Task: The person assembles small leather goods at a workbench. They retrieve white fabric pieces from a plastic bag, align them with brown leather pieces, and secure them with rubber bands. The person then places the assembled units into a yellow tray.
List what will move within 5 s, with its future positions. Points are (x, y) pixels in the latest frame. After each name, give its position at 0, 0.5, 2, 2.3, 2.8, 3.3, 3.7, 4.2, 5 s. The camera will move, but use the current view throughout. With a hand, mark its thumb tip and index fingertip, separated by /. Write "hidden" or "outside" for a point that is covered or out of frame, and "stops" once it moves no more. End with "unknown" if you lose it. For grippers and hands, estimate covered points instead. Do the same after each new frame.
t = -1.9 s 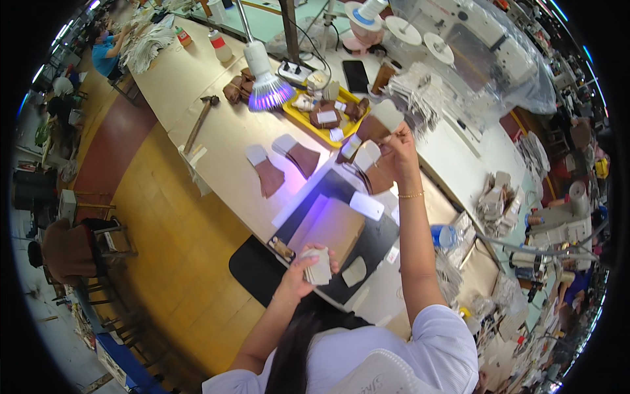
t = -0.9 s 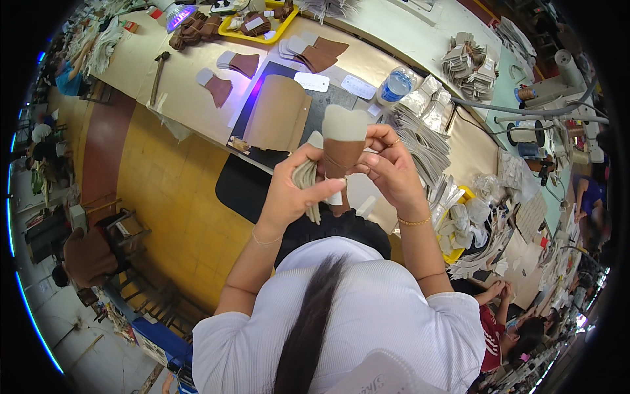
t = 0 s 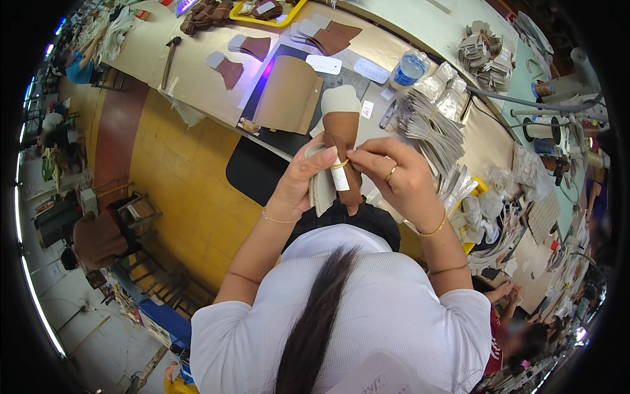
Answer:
thick stack of white fabric pieces: (320, 185) (323, 180) hidden (265, 18) (262, 18) (244, 13) outside (252, 0) (278, 9)
banded brown leather bundle with white label: (344, 150) (344, 156) (392, 147) (393, 165) (389, 171) (387, 174) (386, 171) (386, 155) (382, 153)
left hand: (330, 142)/(345, 135) (341, 148)/(350, 143) (272, 25)/(258, 16) (262, 24)/(258, 11) (266, 7)/(259, 1) outside outside outside outside
right hand: (362, 170)/(354, 155) (357, 168)/(355, 159) (382, 170)/(396, 163) (382, 185)/(395, 179) (380, 186)/(393, 178) (383, 185)/(394, 177) (384, 184)/(393, 175) (383, 162)/(390, 154) (312, 20)/outside

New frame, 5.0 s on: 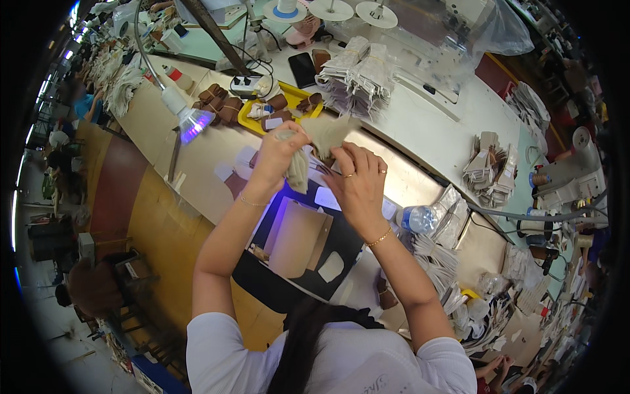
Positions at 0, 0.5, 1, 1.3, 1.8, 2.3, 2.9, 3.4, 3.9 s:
thick stack of white fabric pieces: (295, 164) (309, 302) (324, 339) (326, 331) (331, 325) (334, 327) (338, 310) (334, 307) (295, 281)
stack of brown leather pieces with white tips: (326, 140) (372, 265) (352, 309) (340, 301) (348, 298) (349, 299) (339, 282) (342, 292) (301, 258)
yellow rubber band: hidden hidden (349, 368) (347, 356) (357, 342) (362, 343) (353, 326) (347, 316) (371, 321)
left hand: (304, 134)/(300, 134) (330, 294)/(333, 269) (348, 327)/(351, 306) (343, 314)/(343, 296) (358, 323)/(354, 312) (360, 320)/(357, 310) (348, 287)/(347, 286) (344, 285)/(343, 283) (298, 255)/(294, 247)
right hand: (330, 179)/(339, 152) (383, 299)/(370, 263) (356, 336)/(361, 294) (365, 316)/(367, 307) (366, 317)/(368, 309) (372, 316)/(374, 310) (355, 312)/(354, 305) (356, 307)/(358, 303) (370, 307)/(373, 308)

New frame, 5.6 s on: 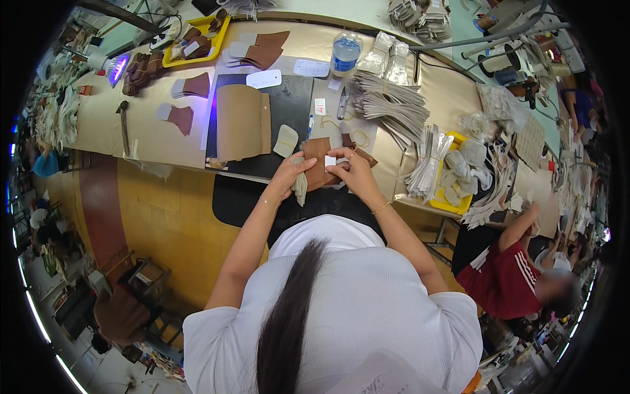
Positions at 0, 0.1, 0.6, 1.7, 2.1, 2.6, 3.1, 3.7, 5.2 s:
thick stack of white fabric pieces: (299, 184) (301, 184) (289, 177) (317, 175) (310, 178) (306, 185) (317, 163) (311, 161) (301, 168)
banded brown leather bundle with white label: (355, 148) (355, 148) (355, 148) (380, 148) (377, 151) (388, 158) stops
stack of brown leather pieces with white tips: (316, 161) (317, 155) (301, 147) (332, 153) (331, 152) (330, 157) (332, 163) stops
stack of plain brown leather pieces: hidden hidden hidden hidden hidden hidden (332, 145) (333, 154) (347, 142)
small white paper label: (331, 161) (345, 163) (363, 125) (364, 118) stops
left hand: (315, 160)/(318, 151) (315, 159)/(318, 148) (303, 154)/(296, 136) (331, 157)/(321, 145) (322, 157)/(316, 154) (314, 169)/(313, 162) (323, 151)/(331, 133) (317, 154)/(326, 141) (332, 140)/(330, 142)
right hand: (329, 168)/(333, 158) (334, 166)/(338, 157) (366, 123)/(367, 121) (375, 159)/(385, 150) (367, 155)/(374, 144) (333, 149)/(333, 133) (335, 151)/(338, 143) (344, 158)/(345, 153) (348, 138)/(345, 119)

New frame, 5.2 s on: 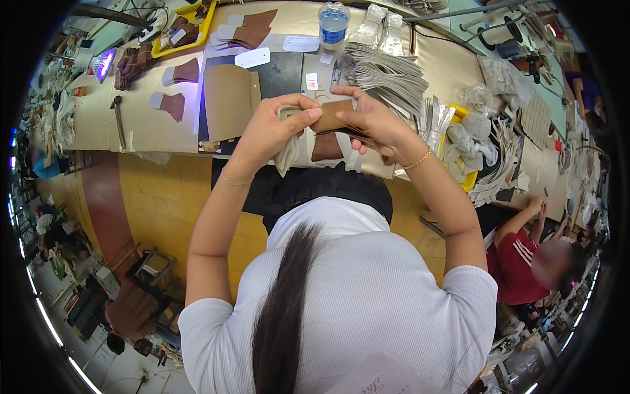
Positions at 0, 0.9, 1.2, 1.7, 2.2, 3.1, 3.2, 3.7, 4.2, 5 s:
thick stack of white fabric pieces: (286, 146) (279, 154) (279, 156) (289, 148) (257, 153) (287, 197) (281, 189) (288, 157) (296, 149) (301, 125)
stack of plain brown leather pieces: (337, 116) (357, 101) (359, 99) (331, 111) (391, 73) (359, 126) (357, 126) (353, 122) (314, 129) (297, 96)
left hand: (318, 113)/(317, 116) (306, 127)/(311, 121) (305, 135)/(311, 125) (321, 143)/(315, 98) (273, 137)/(280, 110) (298, 196)/(298, 173) (286, 183)/(288, 163) (294, 147)/(296, 138) (316, 127)/(317, 128) (303, 102)/(307, 93)
right hand: (338, 113)/(336, 94) (360, 100)/(376, 56) (366, 112)/(392, 70) (352, 106)/(354, 73) (418, 69)/(449, 43) (366, 121)/(365, 101) (365, 121)/(364, 101) (361, 115)/(368, 96) (327, 112)/(331, 89) (332, 131)/(339, 125)

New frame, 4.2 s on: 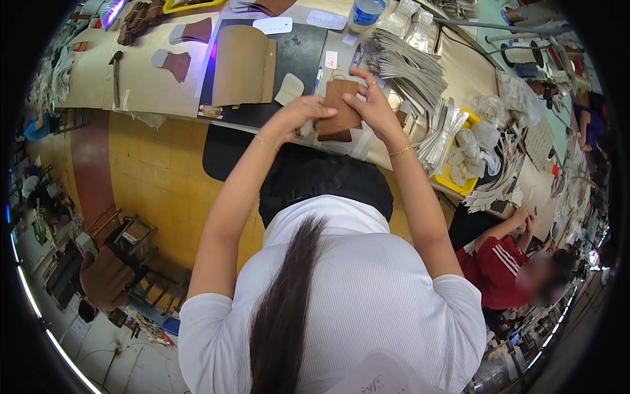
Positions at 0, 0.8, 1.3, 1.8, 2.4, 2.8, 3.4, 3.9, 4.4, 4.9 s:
thick stack of white fabric pieces: (306, 125) (313, 102) (325, 101) (323, 102) (319, 134) (326, 140) (290, 149) (298, 152) (282, 150) (283, 143)
stack of brown leather pieces with white tips: (335, 134) (333, 122) (333, 121) (336, 110) (336, 110) (336, 110) (336, 110) (327, 119) (338, 124) (336, 121)
stack of plain brown leather pieces: (340, 106) (322, 68) (336, 70) (335, 72) (359, 113) (370, 113) (362, 113) (365, 108) stops
single brown leather piece: hidden (335, 121) (337, 122) (346, 166) (364, 117) hidden hidden hidden hidden hidden
left hand: (332, 106)/(331, 107) (320, 78)/(324, 70) (332, 80)/(334, 75) (334, 82)/(336, 76) (345, 131)/(352, 117) (342, 132)/(346, 125) (290, 138)/(296, 129) (304, 139)/(302, 134) (287, 139)/(288, 131) (271, 125)/(293, 117)
right hand: (345, 92)/(352, 70) (341, 113)/(349, 108) (339, 115)/(347, 115) (352, 153)/(355, 149) (373, 103)/(361, 102) (377, 107)/(382, 98) (372, 103)/(372, 86) (331, 107)/(347, 103) (344, 126)/(349, 119) (337, 108)/(344, 98)

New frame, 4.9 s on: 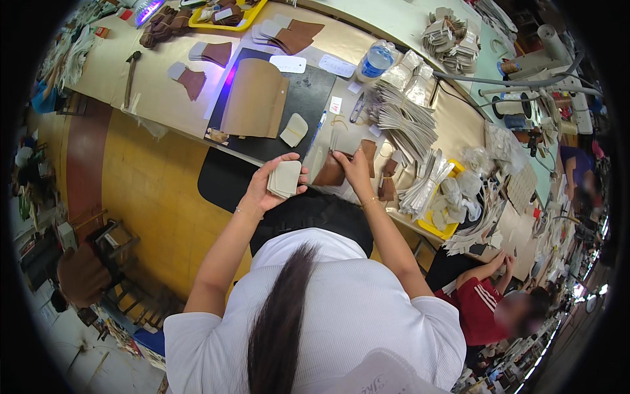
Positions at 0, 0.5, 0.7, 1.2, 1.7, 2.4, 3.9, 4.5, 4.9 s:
thick stack of white fabric pieces: (285, 178) (285, 176) (289, 172) (292, 179) (297, 189) (300, 175) (269, 179) (284, 163) (271, 165)
stack of brown leather pieces with white tips: (335, 164) (328, 150) (322, 148) stops
small stack of white fabric pieces: (293, 130) (293, 130) (293, 130) (293, 130) (293, 130) (293, 130) (295, 132) (294, 135) (298, 145)
left hand: (277, 160)/(296, 155) (277, 166)/(289, 151) (281, 161)/(295, 148) (292, 175)/(298, 145) (307, 189)/(295, 152) (311, 204)/(320, 149) (270, 170)/(272, 158) (280, 146)/(288, 144) (286, 151)/(286, 152)
right hand: (335, 152)/(342, 142) (341, 144)/(351, 126) (332, 150)/(332, 143) (302, 173)/(299, 153) (303, 189)/(295, 174) (316, 179)/(315, 164) (302, 132)/(306, 125) (303, 147)/(304, 138) (314, 157)/(311, 147)

